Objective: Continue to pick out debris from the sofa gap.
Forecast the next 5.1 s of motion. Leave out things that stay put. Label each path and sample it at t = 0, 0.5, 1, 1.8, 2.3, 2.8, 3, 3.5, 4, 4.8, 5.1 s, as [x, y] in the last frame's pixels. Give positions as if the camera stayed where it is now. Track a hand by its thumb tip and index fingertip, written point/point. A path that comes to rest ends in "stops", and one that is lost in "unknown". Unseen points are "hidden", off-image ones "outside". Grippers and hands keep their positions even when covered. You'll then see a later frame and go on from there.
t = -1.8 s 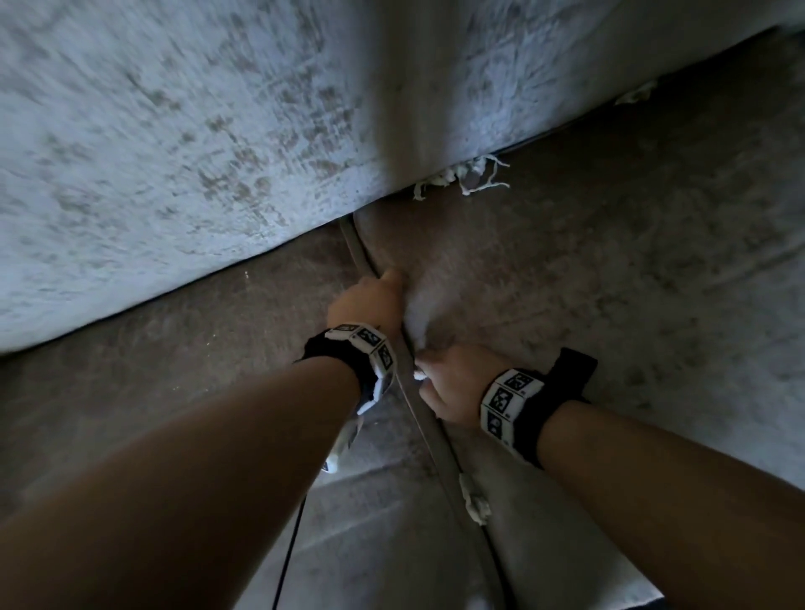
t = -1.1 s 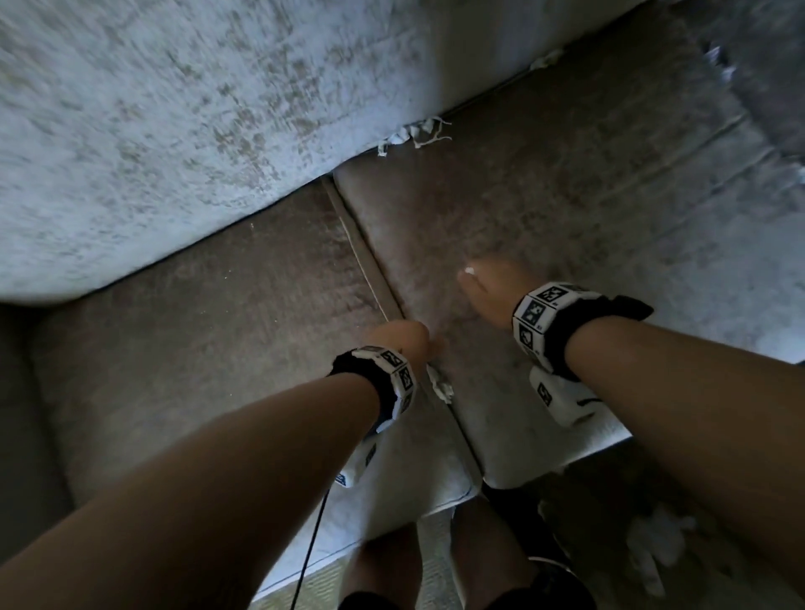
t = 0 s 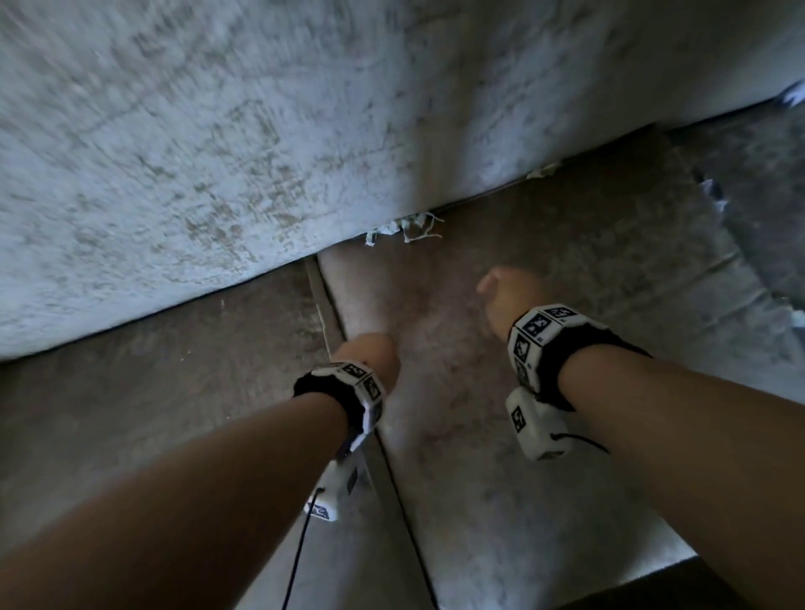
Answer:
stringy shredded white paper: [405, 228] [405, 228] [377, 231] [475, 233] [556, 234] [670, 279] [751, 264] hidden hidden [725, 265] [619, 354]
twisted white paper scrap: [542, 171] [542, 171] [525, 183] hidden hidden hidden hidden hidden hidden hidden hidden
pale crumpled paper debris: [797, 318] [797, 318] [797, 318] [797, 318] [797, 318] [797, 318] [797, 318] [770, 289] hidden hidden hidden
left hand: [383, 351]/[385, 358] [427, 202]/[409, 242] [426, 242]/[420, 251] [431, 221]/[415, 234] [567, 225]/[540, 271] [664, 251]/[643, 255] [764, 219]/[736, 253] [736, 202]/[701, 201] [698, 193]/[680, 202] [715, 230]/[691, 237] [629, 348]/[612, 360]
right hand: [490, 289]/[485, 287] [536, 177]/[592, 160] [516, 177]/[554, 171] [608, 162]/[594, 203] [718, 251]/[707, 261] outside outside [798, 300]/[756, 275] [762, 297]/[733, 294] [768, 268]/[783, 280] [681, 350]/[670, 363]

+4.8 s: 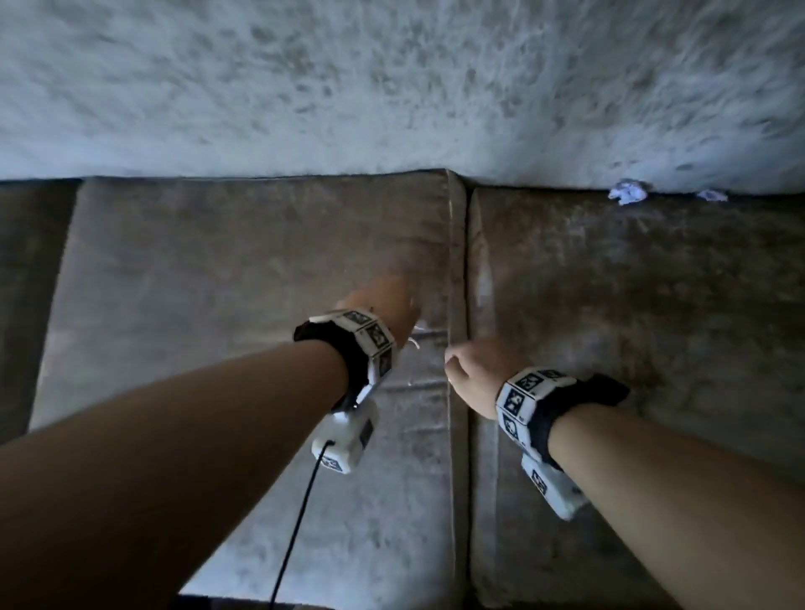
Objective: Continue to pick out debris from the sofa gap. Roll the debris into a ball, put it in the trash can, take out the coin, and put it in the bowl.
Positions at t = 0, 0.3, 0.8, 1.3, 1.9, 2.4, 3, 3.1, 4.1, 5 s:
stringy shredded white paper: [414, 340] [214, 379] outside outside outside outside outside outside outside hidden
left hand: [415, 299]/[407, 299] [213, 376]/[218, 384] outside outside outside outside outside outside outside outside
right hand: [448, 360]/[458, 379] [220, 395]/[243, 407] outside outside outside outside outside outside outside outside

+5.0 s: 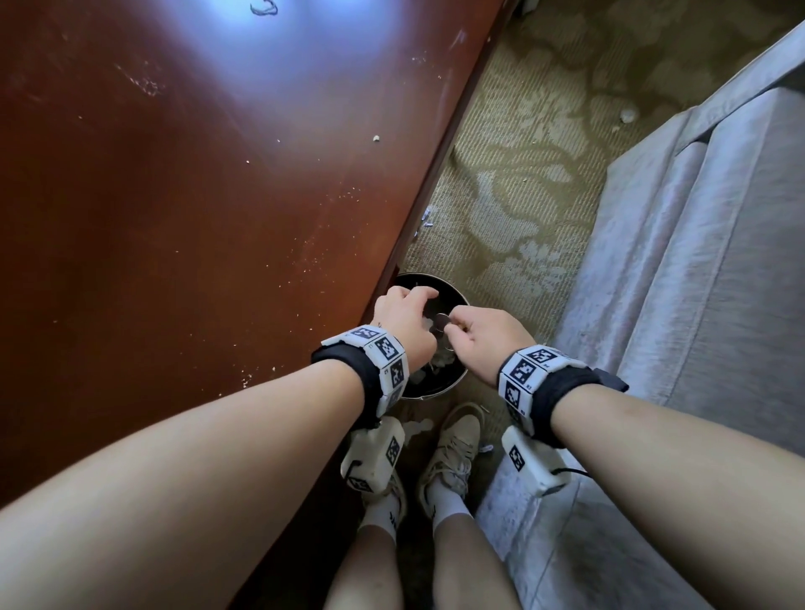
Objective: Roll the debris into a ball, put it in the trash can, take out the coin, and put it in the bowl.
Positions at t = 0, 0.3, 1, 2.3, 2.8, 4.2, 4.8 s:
silver coin: [439, 322] hidden hidden hidden hidden [234, 333] [23, 607]
silver coin: hidden hidden hidden hidden [454, 325] [257, 318] [52, 562]
left hand: [421, 328]/[433, 291] [449, 345]/[445, 320] [386, 330]/[404, 334] [418, 327]/[408, 335] [408, 316]/[413, 316] [240, 325]/[237, 329] [15, 603]/outside
right hand: [448, 324]/[456, 335] [439, 323]/[447, 343] [436, 333]/[422, 325] [439, 309]/[420, 327] [456, 286]/[428, 311] [257, 314]/[268, 320] [45, 559]/[58, 550]

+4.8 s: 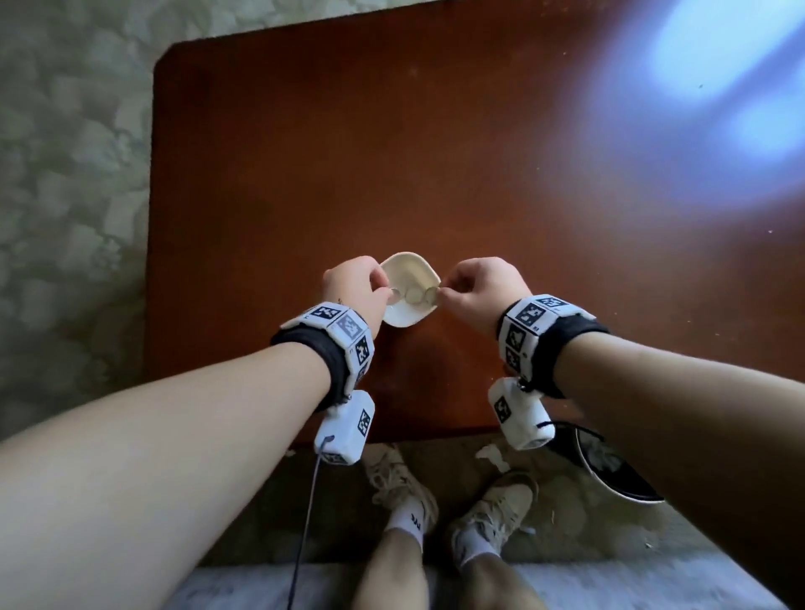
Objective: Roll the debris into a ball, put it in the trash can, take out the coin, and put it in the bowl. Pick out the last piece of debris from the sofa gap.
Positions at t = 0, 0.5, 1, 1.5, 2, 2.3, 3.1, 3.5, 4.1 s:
silver coin: [431, 296] [403, 289] hidden hidden hidden hidden hidden hidden hidden
left hand: [390, 287]/[389, 288] [340, 274]/[365, 272] [240, 328]/[259, 316] outside outside outside outside outside outside
right hand: [436, 291]/[443, 295] [400, 253]/[400, 256] [263, 303]/[295, 309] outside outside outside outside outside outside

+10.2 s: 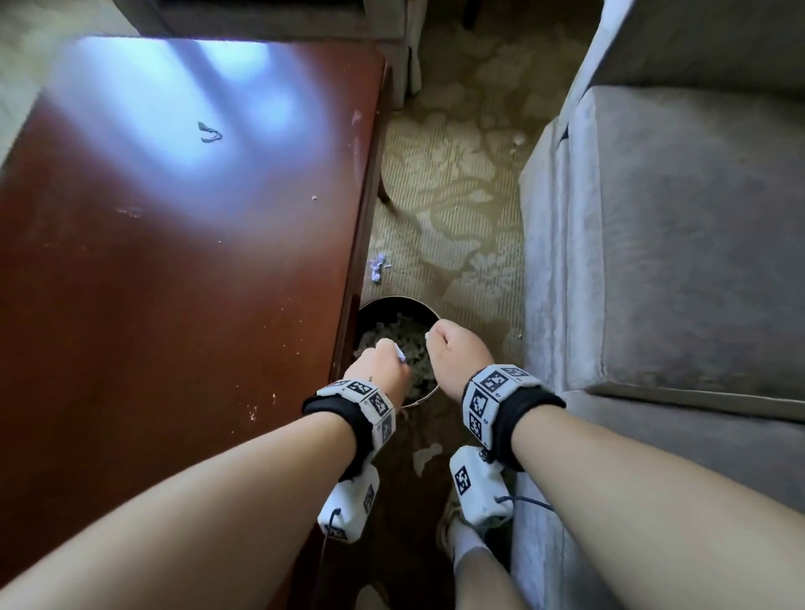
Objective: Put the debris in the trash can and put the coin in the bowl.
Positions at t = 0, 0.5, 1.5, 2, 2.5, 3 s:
crumpled white paper ball: [399, 352] [405, 323] hidden hidden hidden hidden
left hand: [398, 360]/[398, 362] [393, 330]/[394, 311] [408, 317]/[400, 314] [397, 299]/[396, 305] [388, 299]/[383, 308] [341, 307]/[347, 291]
right hand: [431, 329]/[441, 351] [423, 305]/[424, 322] [405, 288]/[393, 324] [413, 304]/[406, 318] [403, 307]/[414, 323] [356, 299]/[362, 308]

